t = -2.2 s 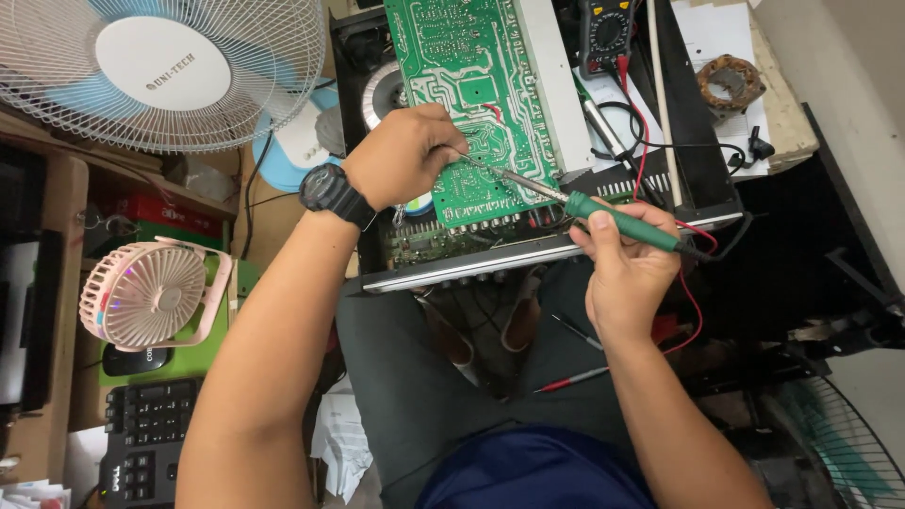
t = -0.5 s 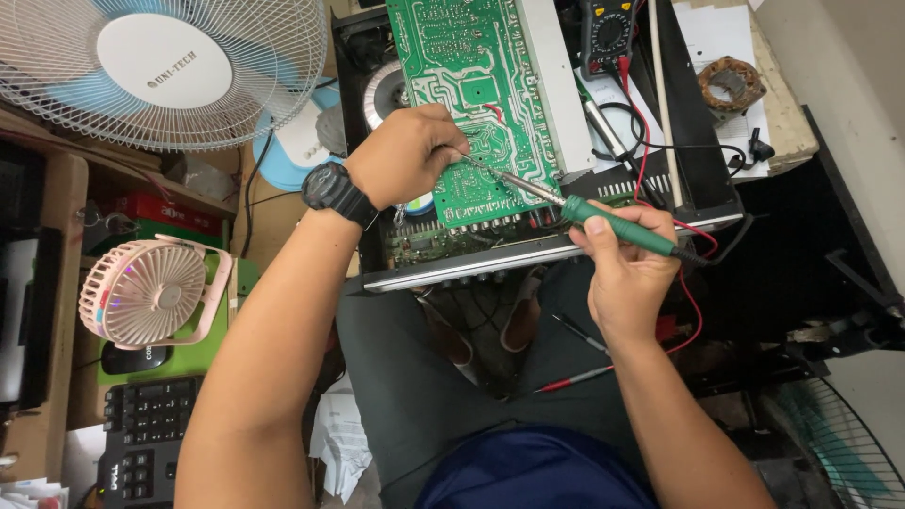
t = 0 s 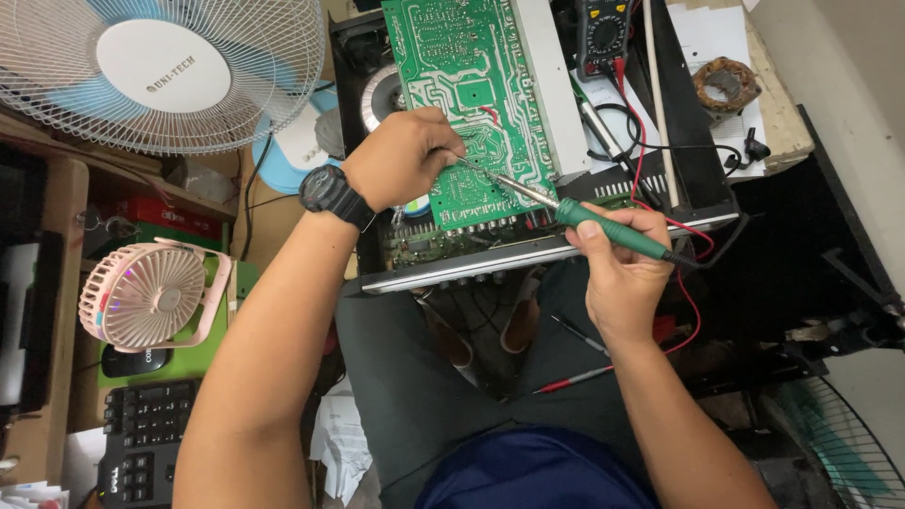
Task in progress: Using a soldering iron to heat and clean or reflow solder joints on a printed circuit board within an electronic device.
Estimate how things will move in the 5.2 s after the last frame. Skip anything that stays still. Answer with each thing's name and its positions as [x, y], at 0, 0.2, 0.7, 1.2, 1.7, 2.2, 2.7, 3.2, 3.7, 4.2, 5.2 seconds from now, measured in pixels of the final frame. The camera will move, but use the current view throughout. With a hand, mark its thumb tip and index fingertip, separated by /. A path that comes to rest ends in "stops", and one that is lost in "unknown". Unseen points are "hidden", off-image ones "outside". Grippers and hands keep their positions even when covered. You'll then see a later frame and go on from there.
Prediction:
green-handled soldering iron: [577, 215] [578, 215] [575, 218] [571, 221] [571, 220] [588, 214] [615, 176] [611, 159] [603, 161] stops
right hand: [588, 220]/[609, 217] [587, 220]/[608, 217] [583, 224]/[606, 222] [578, 229]/[599, 225] [577, 228]/[599, 225] [603, 221]/[625, 218] [640, 167]/[663, 169] [630, 149]/[650, 145] [622, 152]/[642, 149] stops

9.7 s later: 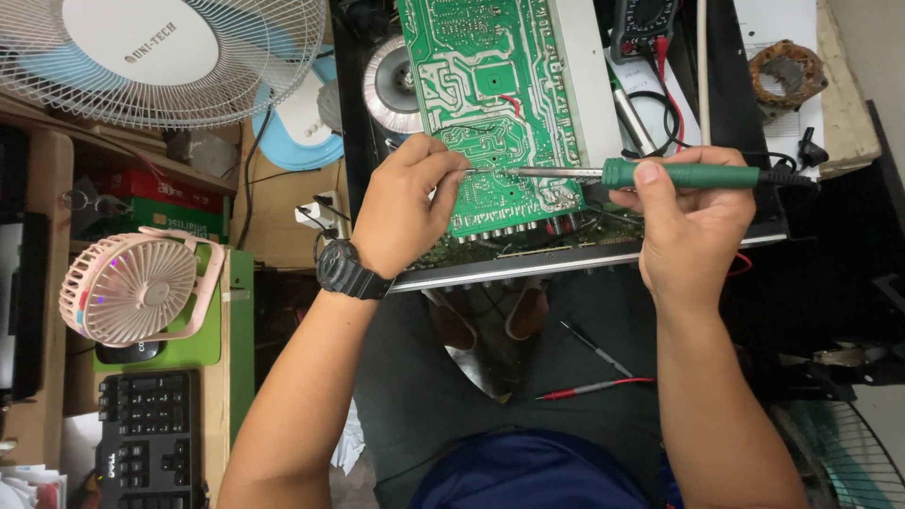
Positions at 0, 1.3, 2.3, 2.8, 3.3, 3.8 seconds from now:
green-handled soldering iron: [625, 173] [636, 158] [627, 120] stops
right hand: [649, 162]/[674, 162] [659, 143]/[677, 144] [646, 89]/[656, 93] stops

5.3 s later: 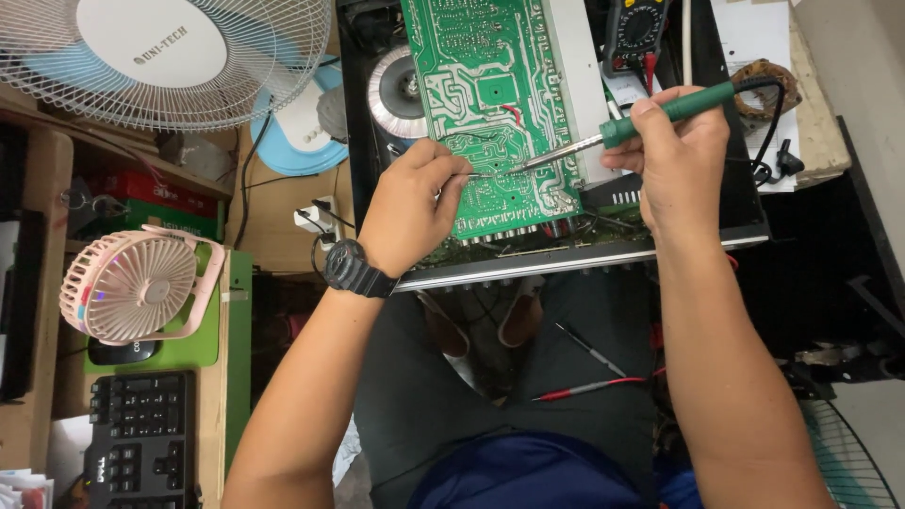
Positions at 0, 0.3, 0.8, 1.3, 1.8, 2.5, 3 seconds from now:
green-handled soldering iron: [622, 130] [624, 129] [637, 132] [824, 105] [858, 74] [887, 62] outside
thin silver solder wire: [481, 175] [480, 174] [481, 176] [454, 182] [447, 234] [468, 202] [551, 217]
left hand: [463, 176]/[470, 171] [463, 176]/[470, 168] [465, 176]/[470, 169] [436, 187]/[445, 176] [437, 244]/[434, 229] [450, 212]/[451, 194] [534, 223]/[545, 206]
right hand: [642, 102]/[653, 103] [643, 102]/[656, 101] [655, 107]/[666, 106] [865, 94]/[892, 99] [799, 79]/[827, 77] [814, 76]/outside [577, 246]/[572, 199]

